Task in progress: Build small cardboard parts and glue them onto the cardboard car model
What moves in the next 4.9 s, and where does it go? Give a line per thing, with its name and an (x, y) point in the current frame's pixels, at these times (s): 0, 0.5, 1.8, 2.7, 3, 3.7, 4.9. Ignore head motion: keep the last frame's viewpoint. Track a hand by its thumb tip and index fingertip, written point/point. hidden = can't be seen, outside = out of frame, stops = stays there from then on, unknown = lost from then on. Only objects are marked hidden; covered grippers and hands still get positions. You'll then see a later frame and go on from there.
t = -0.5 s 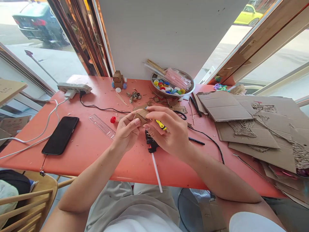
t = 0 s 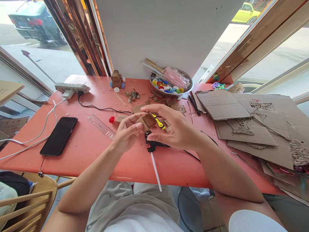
small folded cardboard box: (148, 121) (151, 124) (150, 123) (151, 124) (152, 123) (150, 125) (141, 119)
left hand: (143, 122)/(148, 117) (147, 125)/(146, 127) (150, 132)/(156, 122) (148, 129)/(155, 129) (147, 124)/(146, 134) (146, 123)/(148, 128) (142, 113)/(140, 112)
right hand: (142, 134)/(135, 114) (143, 131)/(141, 122) (148, 126)/(141, 123) (149, 125)/(142, 122) (146, 127)/(141, 120) (144, 130)/(138, 123) (144, 123)/(130, 114)

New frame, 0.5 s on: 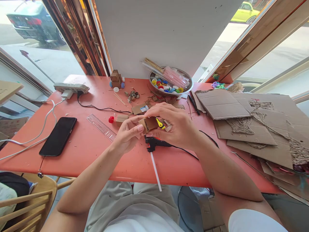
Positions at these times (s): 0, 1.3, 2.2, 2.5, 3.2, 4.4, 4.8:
small folded cardboard box: (150, 124) (149, 123) (150, 123) (151, 123) (149, 125) (140, 119) (139, 119)
left hand: (146, 125)/(146, 127) (150, 132)/(155, 122) (148, 129)/(155, 128) (147, 124)/(145, 134) (145, 123)/(148, 128) (142, 113)/(140, 112) (139, 111)/(138, 112)
right hand: (142, 131)/(141, 122) (147, 126)/(140, 123) (149, 125)/(142, 122) (145, 127)/(141, 120) (144, 130)/(137, 123) (144, 123)/(129, 114) (142, 126)/(129, 116)

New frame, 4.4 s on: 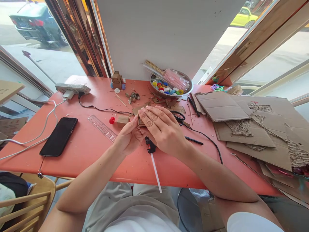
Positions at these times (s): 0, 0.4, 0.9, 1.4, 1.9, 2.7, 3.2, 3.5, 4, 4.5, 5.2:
small folded cardboard box: (141, 120) (139, 120) (140, 117) (136, 119) (131, 119) (135, 117) (141, 120) (142, 122) stops
black hot glue gun: (151, 145) (151, 145) (151, 145) (151, 145) (151, 145) (156, 140) (190, 131) (187, 132) (183, 133) stops
left hand: (142, 115)/(141, 113) (140, 112)/(139, 113) (138, 108)/(140, 113) (133, 109)/(141, 115) (131, 113)/(141, 102) (129, 107)/(137, 102) (136, 117)/(138, 116) (136, 116)/(139, 113) (138, 121)/(141, 115) stops
right hand: (145, 125)/(130, 115) (143, 127)/(130, 117) (144, 126)/(136, 122) (154, 115)/(157, 126) (153, 117)/(153, 124) (165, 143)/(157, 140) (188, 142)/(170, 143) (186, 141)/(168, 142) (171, 137)/(171, 143) (170, 137)/(165, 140) (178, 136)/(172, 141)

